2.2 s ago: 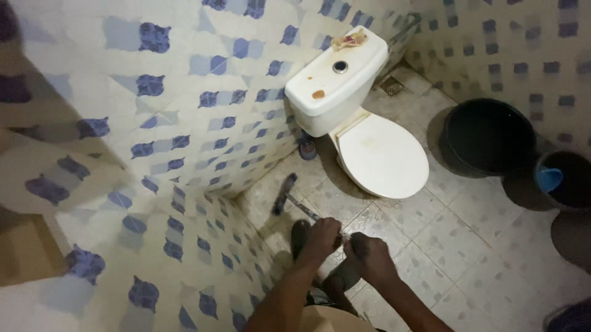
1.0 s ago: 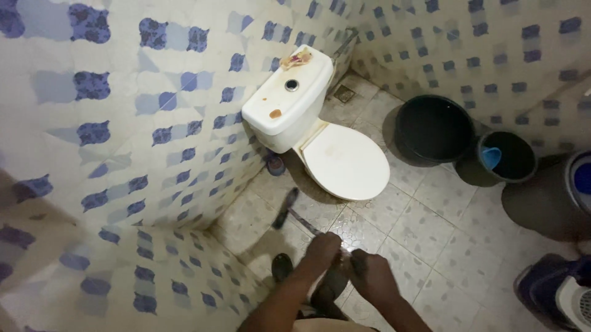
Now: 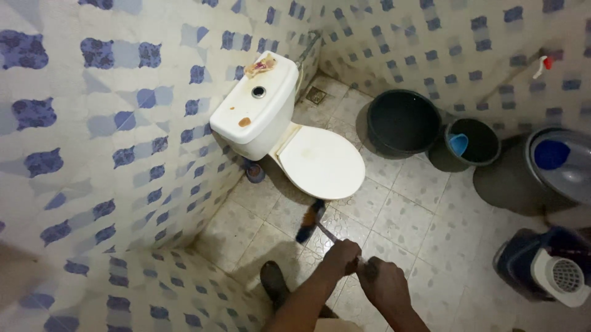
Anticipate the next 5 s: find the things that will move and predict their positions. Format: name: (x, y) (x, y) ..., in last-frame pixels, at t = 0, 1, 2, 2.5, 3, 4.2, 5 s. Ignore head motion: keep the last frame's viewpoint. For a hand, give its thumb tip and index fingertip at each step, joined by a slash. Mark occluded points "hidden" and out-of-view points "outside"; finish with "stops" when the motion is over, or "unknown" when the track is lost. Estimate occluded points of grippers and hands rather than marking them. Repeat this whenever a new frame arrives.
long-handled broom with dark bristles: (330, 235) (339, 221) (338, 220) (345, 215) (292, 212) (192, 154) (166, 164)
left hand: (353, 265)/(351, 261) (375, 242)/(371, 238) (377, 241)/(371, 236) (383, 228)/(376, 228) (334, 212)/(330, 208) (212, 160)/(213, 160) (166, 144)/(171, 149)
right hand: (358, 264)/(371, 274) (380, 240)/(394, 252) (388, 239)/(397, 245) (386, 226)/(401, 234) (335, 209)/(333, 200) (162, 142)/(177, 133) (127, 145)/(128, 132)

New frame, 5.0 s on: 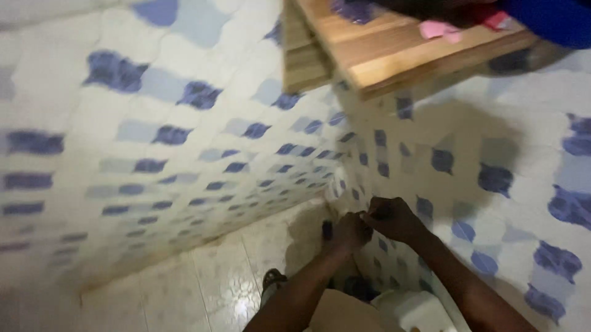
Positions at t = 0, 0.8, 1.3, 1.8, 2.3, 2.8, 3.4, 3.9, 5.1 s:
long-handled broom with dark bristles: (340, 228) (296, 198) (284, 216) (274, 218) (289, 224) (231, 244) (247, 227) (269, 207) outside
left hand: (366, 225)/(360, 227) (306, 202)/(304, 206) (297, 201)/(295, 211) (280, 215)/(281, 223) (277, 211)/(277, 219) (246, 232)/(246, 236) (257, 216)/(258, 217) (272, 206)/(271, 211) (127, 325)/outside
right hand: (362, 215)/(377, 218) (292, 206)/(302, 196) (287, 210)/(298, 199) (267, 226)/(276, 214) (262, 224)/(266, 211) (231, 253)/(235, 242) (251, 226)/(258, 215) (262, 224)/(269, 209) outside

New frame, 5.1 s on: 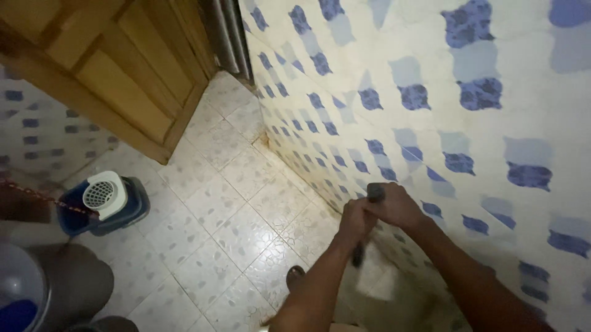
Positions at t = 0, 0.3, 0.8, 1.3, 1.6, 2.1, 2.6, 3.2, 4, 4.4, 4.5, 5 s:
long-handled broom with dark bristles: (362, 238) (347, 219) (349, 204) (343, 196) (355, 230) (321, 217) (299, 199) (326, 214) (304, 208) (288, 255) (281, 242) (276, 210)
left hand: (375, 206)/(366, 218) (350, 204)/(343, 208) (343, 187)/(343, 192) (353, 187)/(348, 187) (353, 213)/(348, 214) (328, 200)/(327, 199) (304, 208)/(293, 195) (321, 216)/(319, 213) (308, 206)/(309, 203) (285, 231)/(289, 226) (281, 228)/(284, 223) (279, 222)/(280, 217)
right hand: (359, 201)/(374, 203) (335, 204)/(352, 202) (330, 189)/(340, 182) (332, 181)/(346, 175) (335, 207)/(353, 203) (312, 188)/(329, 189) (297, 204)/(300, 199) (315, 203)/(324, 198) (302, 200)/(310, 196) (276, 221)/(287, 220) (274, 222)/(284, 220) (268, 210)/(277, 212)

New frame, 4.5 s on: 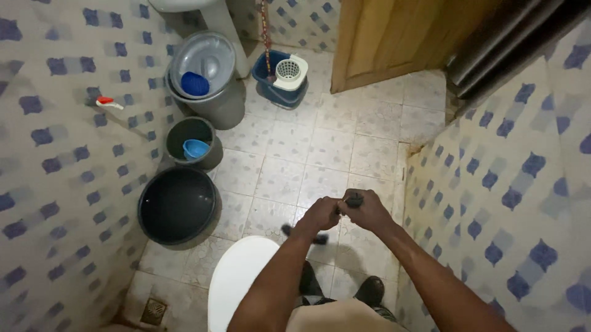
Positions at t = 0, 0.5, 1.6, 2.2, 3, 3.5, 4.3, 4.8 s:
long-handled broom with dark bristles: (328, 219) (346, 197) (385, 178) (374, 187) (367, 218) (383, 210) (399, 202) (402, 166)
left hand: (336, 212)/(342, 211) (339, 206)/(343, 205) (390, 182)/(393, 176) (374, 190)/(378, 184) (378, 207)/(384, 201) (401, 200)/(399, 195) (402, 190)/(404, 189) (412, 156)/(408, 147)
right hand: (338, 203)/(346, 209) (343, 191)/(347, 198) (394, 162)/(399, 169) (373, 172)/(383, 177) (378, 186)/(384, 192) (399, 183)/(402, 186) (401, 179)/(406, 178) (404, 134)/(409, 137)

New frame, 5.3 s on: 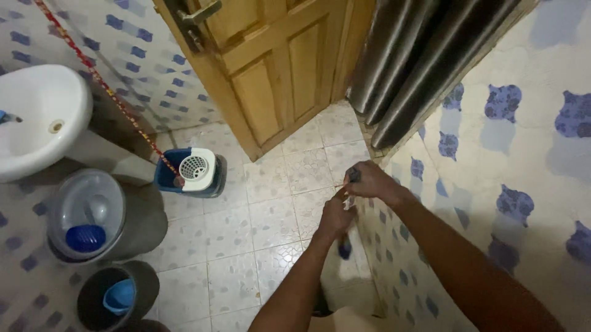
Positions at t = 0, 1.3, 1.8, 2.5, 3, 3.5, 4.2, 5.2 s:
long-handled broom with dark bristles: (347, 212) (349, 259) (343, 273) (311, 229) (343, 219) (340, 208) (331, 195) (325, 206)
left hand: (355, 209)/(346, 186) (347, 252)/(345, 247) (343, 252)/(340, 254) (317, 222)/(318, 221) (335, 208)/(334, 206) (339, 190)/(340, 186) (331, 181)/(330, 179) (325, 190)/(330, 188)
right hand: (347, 187)/(350, 186) (333, 238)/(338, 235) (329, 234)/(334, 230) (308, 211)/(312, 209) (325, 199)/(329, 193) (324, 183)/(330, 175) (318, 173)/(331, 166) (318, 181)/(324, 179)

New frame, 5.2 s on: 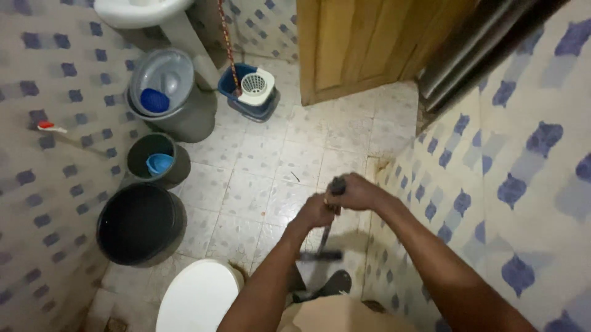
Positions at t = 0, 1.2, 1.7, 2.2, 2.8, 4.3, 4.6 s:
long-handled broom with dark bristles: (327, 231) (290, 208) (267, 212) (271, 175) (277, 181) (321, 150) (309, 158)
left hand: (331, 215)/(336, 213) (302, 195)/(299, 196) (280, 190)/(276, 192) (282, 180)/(278, 179) (286, 185)/(282, 189) (327, 152)/(324, 157) (318, 162)/(316, 164)
right hand: (325, 200)/(332, 200) (290, 186)/(296, 188) (266, 177)/(276, 181) (264, 171)/(272, 173) (273, 175)/(279, 179) (321, 134)/(326, 137) (308, 148)/(316, 149)

